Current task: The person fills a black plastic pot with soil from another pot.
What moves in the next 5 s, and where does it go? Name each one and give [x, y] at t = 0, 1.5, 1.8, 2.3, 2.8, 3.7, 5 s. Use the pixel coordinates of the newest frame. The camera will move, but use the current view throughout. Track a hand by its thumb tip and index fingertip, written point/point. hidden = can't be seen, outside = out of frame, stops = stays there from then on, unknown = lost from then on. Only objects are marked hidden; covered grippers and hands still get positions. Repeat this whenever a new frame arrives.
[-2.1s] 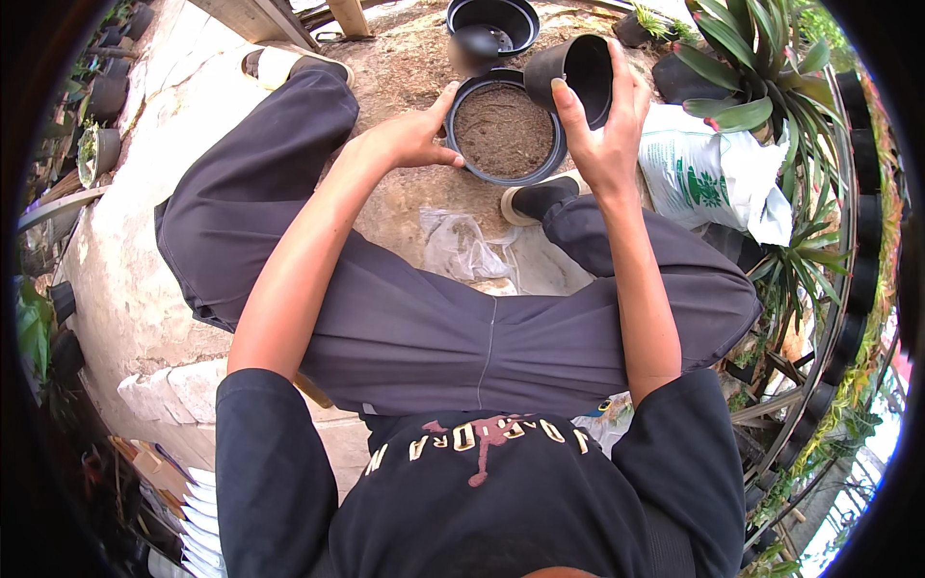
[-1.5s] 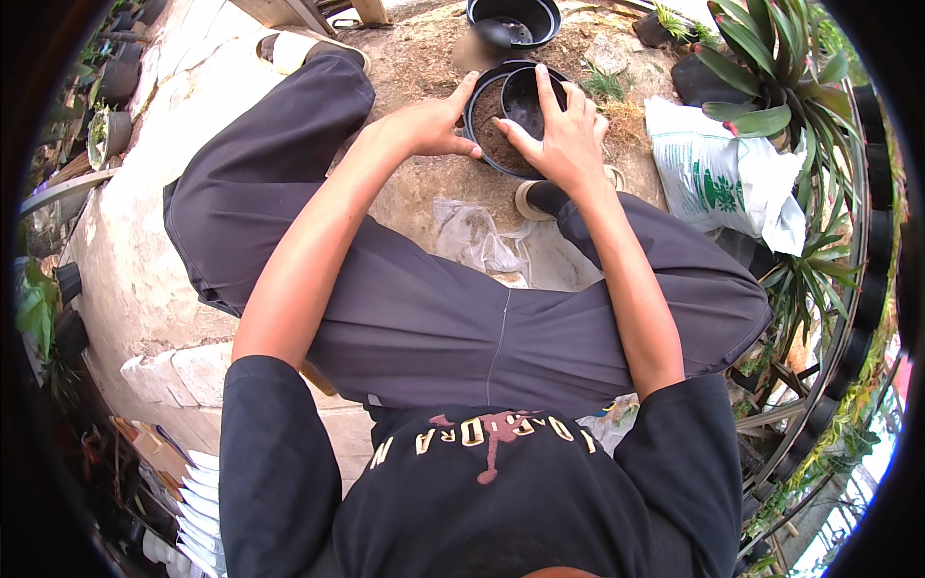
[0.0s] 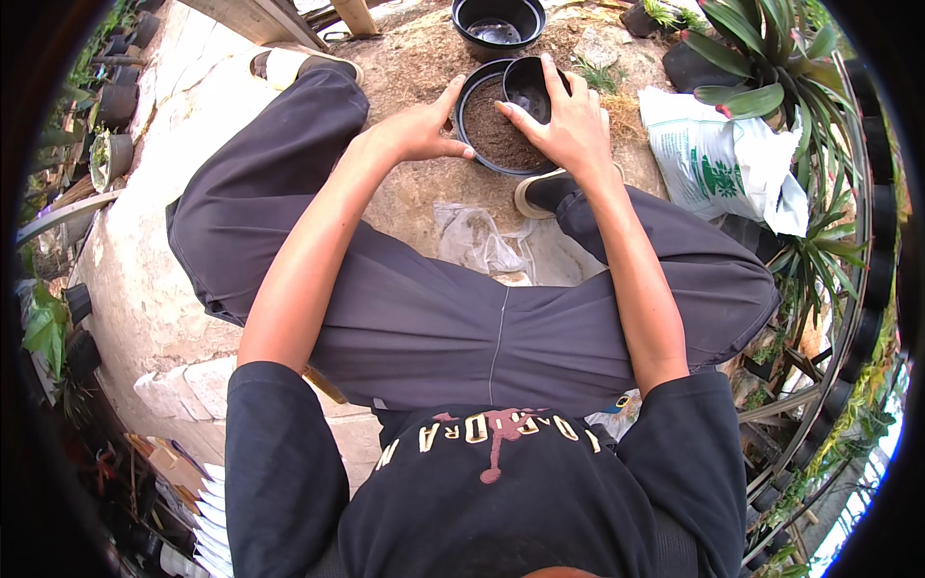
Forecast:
small black plastic pot: [533, 90] [539, 95] [532, 105] [541, 88] [531, 94] [533, 112] [525, 96]
left hand: [468, 156]/[458, 76] [469, 162]/[456, 82] [469, 160]/[456, 79] [472, 158]/[458, 79] [471, 160]/[456, 78] [475, 165]/[469, 82] [456, 105]/[449, 116]
right hand: [502, 107]/[554, 55] [527, 125]/[566, 73] [525, 134]/[568, 88] [526, 118]/[577, 78] [520, 128]/[560, 72] [529, 146]/[559, 79] [527, 130]/[553, 69]

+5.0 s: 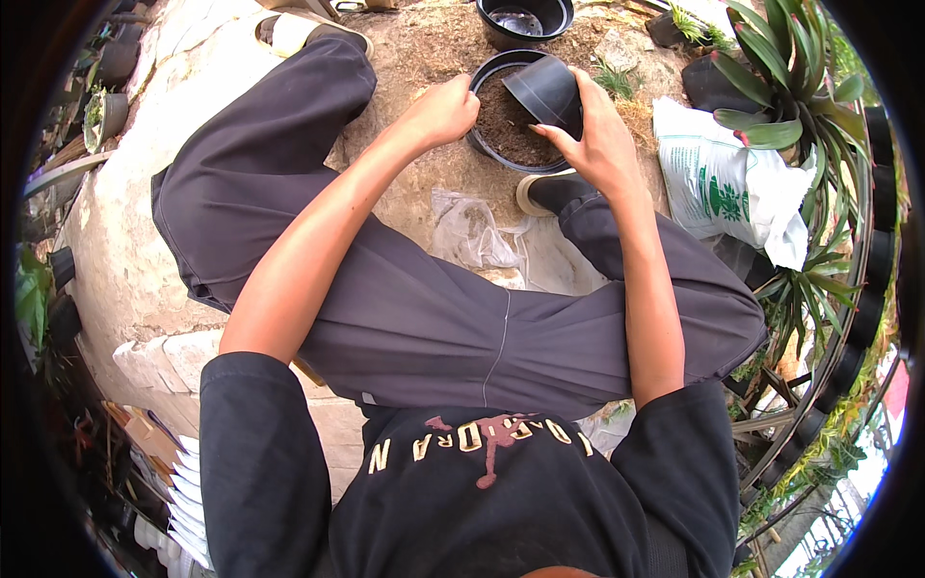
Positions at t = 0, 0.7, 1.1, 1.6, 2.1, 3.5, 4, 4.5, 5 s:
small black plastic pot: [545, 92] [585, 89] [589, 78] [543, 91] [533, 103] [561, 96] [533, 97] [532, 99] [548, 86]
left hand: [470, 92]/[460, 102] [470, 100]/[465, 105] [479, 110]/[474, 117] [479, 120]/[483, 128] [481, 120]/[480, 131] [478, 94]/[470, 104] stops
right hand: [542, 128]/[578, 69] [572, 124]/[622, 73] [574, 106]/[629, 67] [531, 123]/[578, 73] [518, 133]/[566, 83] [550, 129]/[600, 81] [513, 127]/[566, 85] [517, 134]/[565, 86] [532, 122]/[584, 72]

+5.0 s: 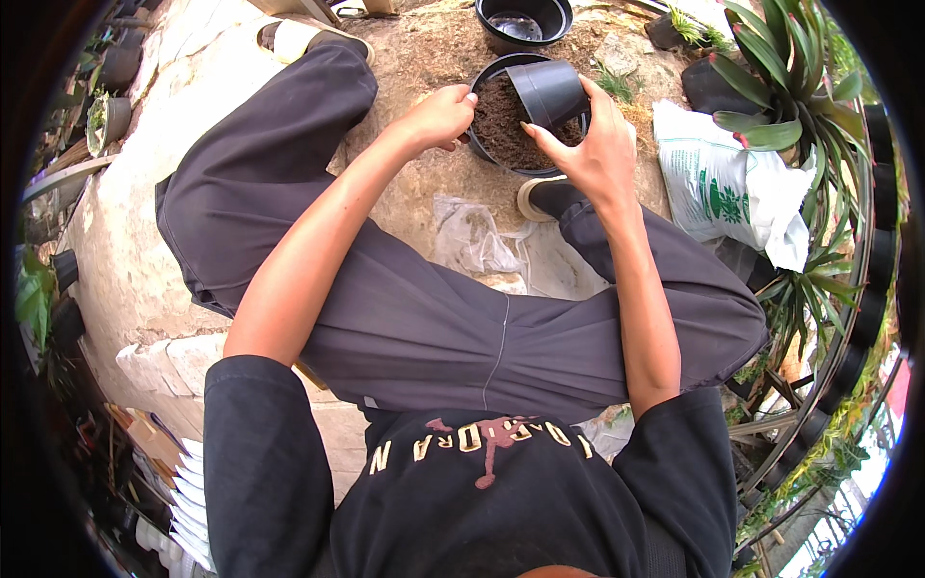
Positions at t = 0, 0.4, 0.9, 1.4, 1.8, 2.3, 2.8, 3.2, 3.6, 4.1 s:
small black plastic pot: [548, 92] [537, 114] [557, 82] [531, 125] [565, 121] [524, 109] [526, 120] [560, 132] [571, 93] [552, 94]
right hand: [532, 129]/[583, 78] [543, 153]/[566, 86] [557, 119]/[592, 61] [547, 163]/[557, 94] [582, 161]/[596, 89] [523, 143]/[556, 83] [538, 161]/[557, 92] [588, 169]/[582, 96] [566, 130]/[608, 81] [546, 129]/[588, 81]

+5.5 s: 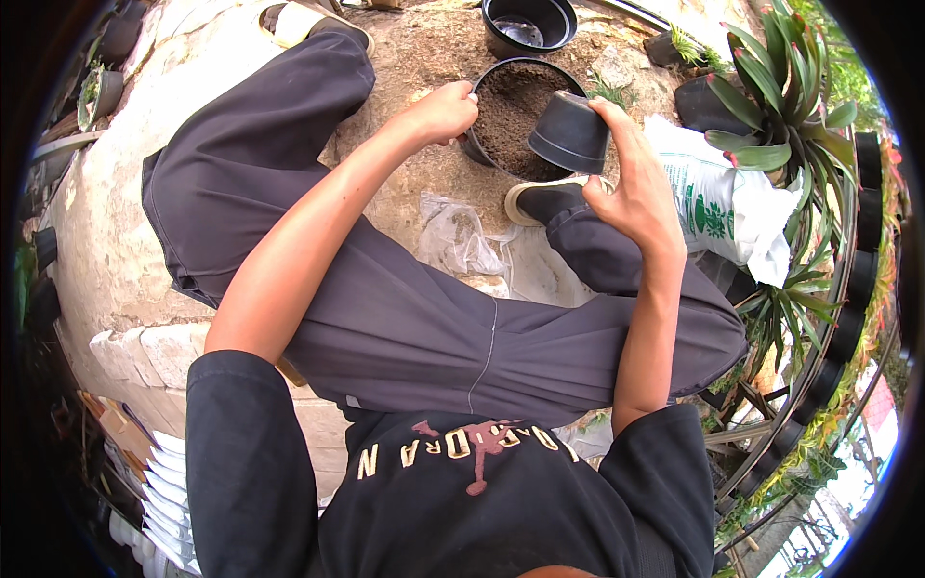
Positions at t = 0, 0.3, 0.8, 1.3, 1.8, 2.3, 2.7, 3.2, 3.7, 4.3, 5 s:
small black plastic pot: [569, 134] [573, 99] [526, 107] [545, 136] [588, 106] [548, 102] [531, 111] [526, 106] [522, 102] [582, 82] [530, 126]
right hand: [596, 173]/[601, 101] [571, 141]/[610, 91] [522, 137]/[562, 96] [578, 173]/[572, 104] [608, 148]/[629, 87] [538, 137]/[583, 94] [527, 146]/[570, 99] [513, 139]/[564, 101] [503, 141]/[565, 98] [570, 126]/[628, 85] [555, 173]/[573, 105]

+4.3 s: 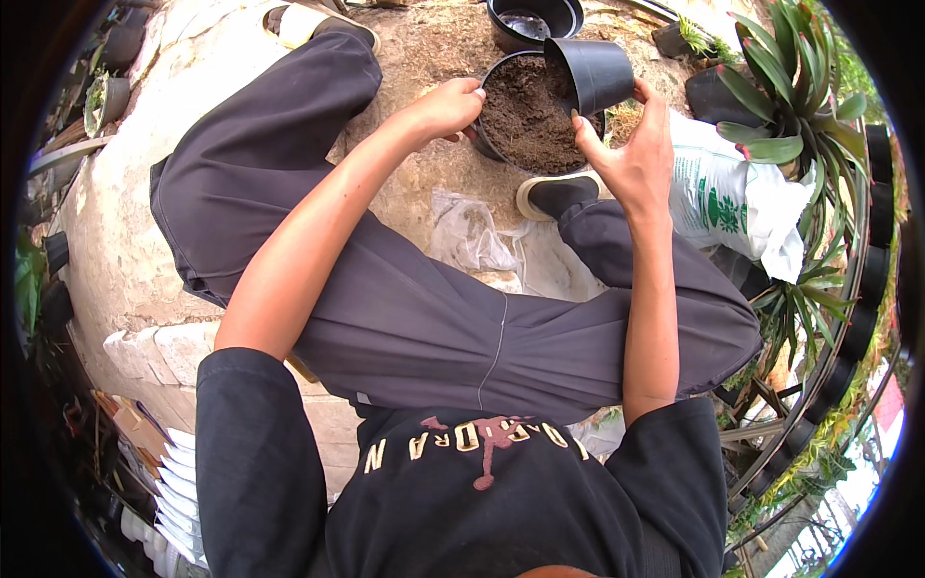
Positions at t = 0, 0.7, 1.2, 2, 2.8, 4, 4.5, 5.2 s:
small black plastic pot: [590, 75] [539, 121] [574, 140] [612, 135] [644, 154] stops
large black pot of soil: [539, 113] [536, 114] [538, 114] [530, 113] [526, 111] [511, 114] stops
small pale green plant cutting: hidden hidden hidden hidden hidden [585, 139] [584, 131] [606, 136]
left hand: [485, 93]/[480, 92] [481, 93]/[481, 97] [487, 79]/[478, 65] [507, 63]/[494, 43] [491, 64]/[484, 49] [480, 66]/[477, 54] stops
right hand: [579, 120]/[637, 78] [566, 168]/[581, 98] [614, 178]/[600, 111] [637, 178]/[649, 116] [636, 154]/[631, 150] [594, 155]/[594, 132] [592, 148]/[591, 129] [623, 139]/[629, 134]

